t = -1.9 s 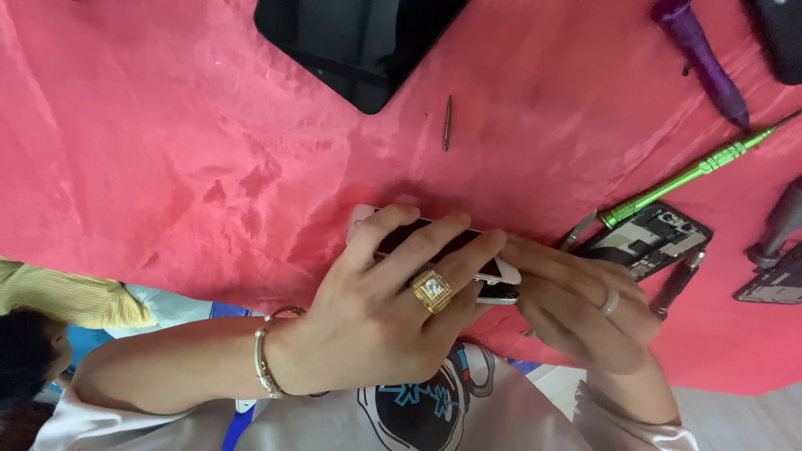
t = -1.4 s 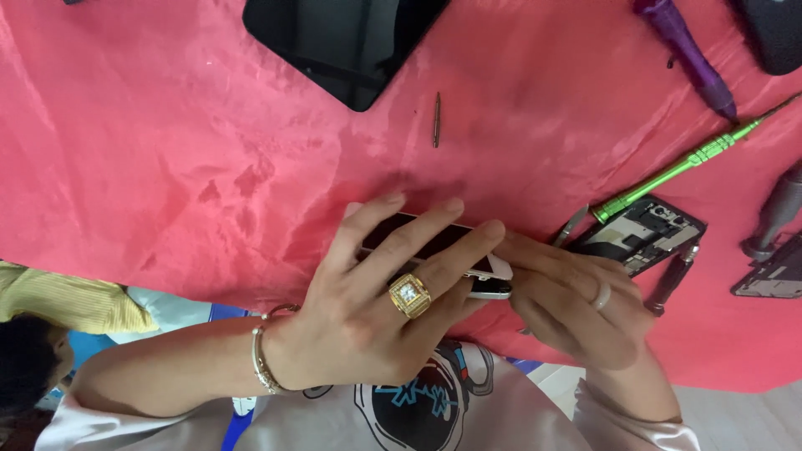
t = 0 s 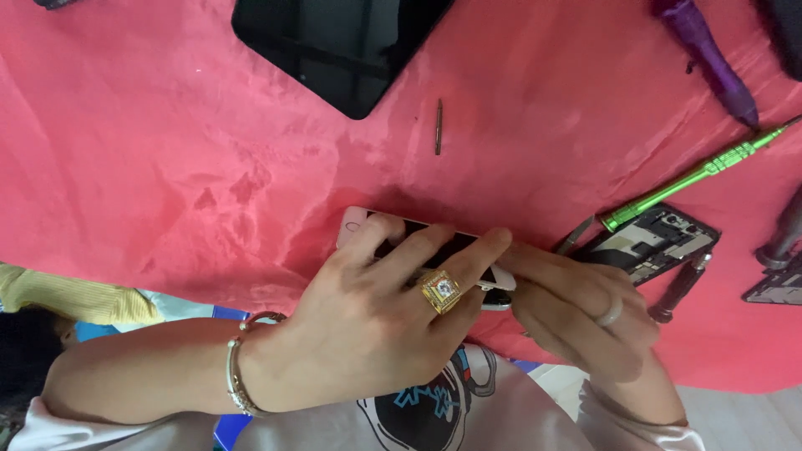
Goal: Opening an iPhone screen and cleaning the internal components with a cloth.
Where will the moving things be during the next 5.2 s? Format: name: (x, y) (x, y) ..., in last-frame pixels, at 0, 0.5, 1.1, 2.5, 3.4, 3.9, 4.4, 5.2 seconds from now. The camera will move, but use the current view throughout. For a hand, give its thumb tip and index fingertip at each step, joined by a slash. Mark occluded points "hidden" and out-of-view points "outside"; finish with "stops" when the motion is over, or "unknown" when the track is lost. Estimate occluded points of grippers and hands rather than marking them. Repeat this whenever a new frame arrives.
white iPhone with loose screen: (429, 256) (423, 255) (420, 257) (418, 260) (451, 286) outside outside outside
left hand: (474, 278)/(460, 298) (459, 274)/(480, 254) (483, 294)/(471, 273) (465, 281)/(439, 306) (479, 346)/(466, 341) outside outside outside
right hand: (513, 287)/(526, 287) (506, 279)/(519, 280) (504, 273)/(519, 279) (507, 279)/(517, 279) (519, 311)/(528, 319) outside outside outside

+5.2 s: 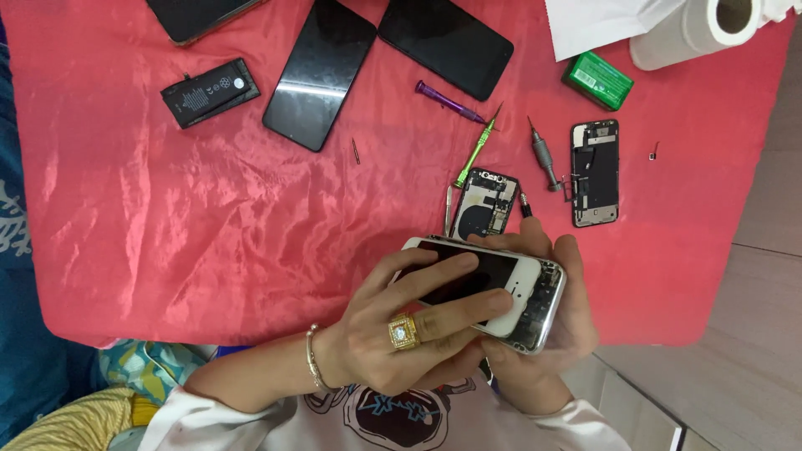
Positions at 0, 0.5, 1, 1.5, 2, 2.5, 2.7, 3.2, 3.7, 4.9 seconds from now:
white iPhone with loose screen: (482, 287) (491, 288) (487, 295) (491, 294) (485, 296) (468, 300) (458, 301) (431, 287) (391, 254) (383, 250)
left hand: (484, 345)/(485, 324) (487, 346)/(494, 332) (479, 346)/(498, 331) (485, 372)/(495, 332) (484, 362)/(504, 324) (464, 366)/(502, 334) (454, 359)/(495, 329) (438, 341)/(471, 294) (402, 272)/(417, 240) (383, 269)/(403, 248)
right hand: (488, 343)/(564, 238) (493, 342)/(576, 237) (492, 349)/(573, 241) (491, 347)/(581, 252) (490, 355)/(583, 257) (487, 362)/(571, 262) (479, 355)/(561, 260) (455, 333)/(515, 231) (410, 278)/(433, 210) (398, 271)/(438, 216)

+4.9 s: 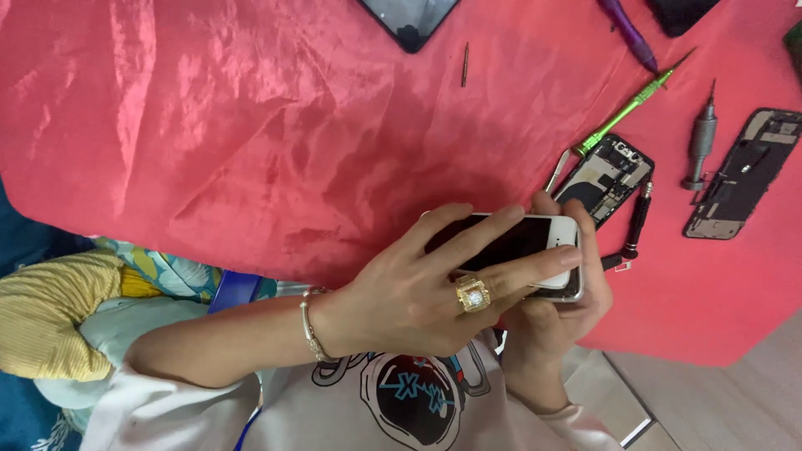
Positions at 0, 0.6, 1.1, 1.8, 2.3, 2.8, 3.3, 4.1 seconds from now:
white iPhone with loose screen: (504, 252) (511, 270) (514, 264) (539, 281) (549, 296) (570, 292) (593, 275) (595, 274)
left hand: (513, 292)/(543, 264) (528, 313)/(529, 306) (526, 307)/(561, 285) (567, 389)/(571, 299) (574, 423)/(605, 323) (550, 305)/(579, 289) (567, 268)/(599, 284) (605, 268)/(608, 263)
right hand: (539, 306)/(572, 209) (545, 331)/(582, 225) (557, 322)/(589, 220) (558, 359)/(618, 236) (550, 344)/(642, 263) (567, 347)/(638, 243) (561, 298)/(667, 232) (551, 297)/(672, 235)

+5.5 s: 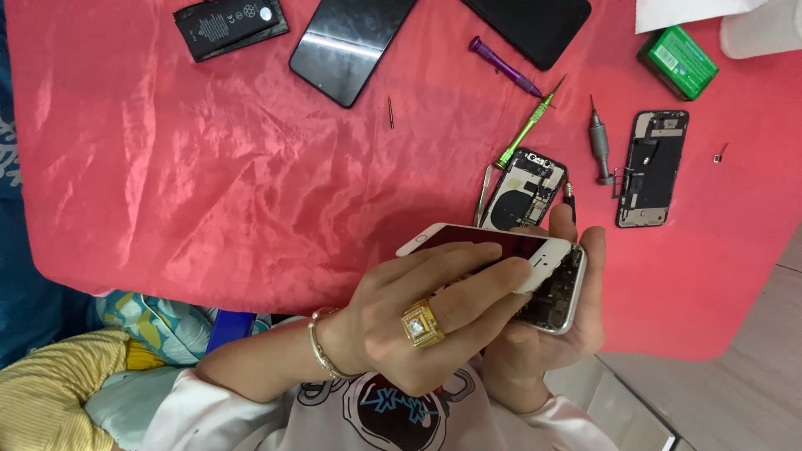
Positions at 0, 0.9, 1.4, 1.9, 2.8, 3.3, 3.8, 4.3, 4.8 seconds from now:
white iPhone with loose screen: (493, 271) (508, 277) (501, 272) (493, 272) (495, 263) (484, 264) (441, 243) (468, 233) (512, 235)
left hand: (497, 333)/(526, 290) (515, 334)/(540, 294) (501, 359)/(527, 312) (491, 356)/(508, 309) (495, 360)/(511, 309) (498, 333)/(497, 290) (453, 274)/(460, 195) (484, 273)/(485, 194) (510, 279)/(519, 199)
right hand: (523, 321)/(592, 235) (528, 322)/(604, 235) (563, 304)/(605, 250) (592, 273)/(553, 233) (583, 295)/(605, 247) (579, 262)/(554, 213) (451, 259)/(468, 187) (486, 238)/(485, 198) (515, 238)/(517, 167)

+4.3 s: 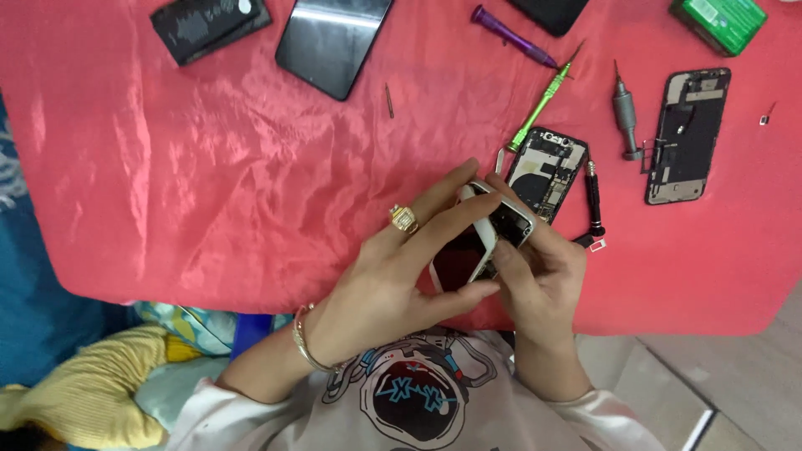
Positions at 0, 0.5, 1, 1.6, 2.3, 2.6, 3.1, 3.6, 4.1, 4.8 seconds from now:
white iPhone with loose screen: (476, 238) (524, 241) (594, 267) (617, 297) (608, 286) (620, 292) (594, 303) (591, 313) (586, 325) (575, 308)
left hand: (494, 283)/(490, 200) (524, 287)/(529, 204) (565, 304)/(604, 225) (585, 317)/(640, 283) (576, 313)/(617, 273) (585, 321)/(613, 289) (576, 330)/(601, 306) (564, 332)/(590, 319) (557, 326)/(589, 332) (558, 316)/(610, 338)
right hand: (497, 240)/(494, 193) (528, 244)/(527, 165) (607, 280)/(618, 171) (630, 331)/(656, 216) (620, 328)/(633, 200) (640, 320)/(663, 257) (599, 296)/(625, 276) (611, 312)/(619, 285) (599, 323)/(602, 289) (600, 310)/(605, 286)

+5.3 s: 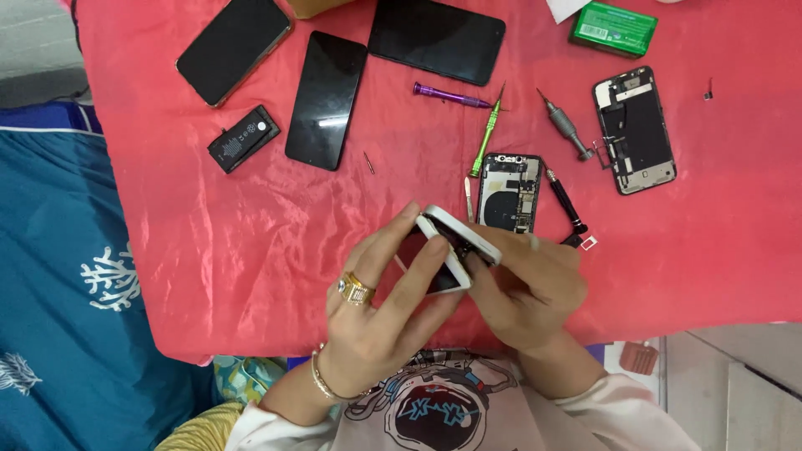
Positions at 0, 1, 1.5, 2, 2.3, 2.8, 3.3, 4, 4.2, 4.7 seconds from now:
white iPhone with loose screen: (445, 249) (443, 228) (451, 230) (443, 230) (433, 231) (418, 220) (406, 214) (411, 226) (414, 227) (421, 221)
left hand: (460, 282)/(440, 243) (455, 260)/(447, 221) (464, 260)/(457, 227) (462, 267)/(456, 217) (450, 268)/(449, 212) (432, 255)/(428, 208) (413, 248)/(420, 235) (427, 253)/(437, 265) (435, 258)/(445, 264) (440, 260)/(447, 266)
right hand: (473, 248)/(467, 228) (468, 233)/(465, 212) (477, 256)/(467, 213) (458, 267)/(459, 183) (451, 263)/(451, 172) (441, 238)/(451, 167) (438, 229)/(466, 158) (445, 254)/(468, 187) (448, 254)/(471, 189) (451, 249)/(478, 183)

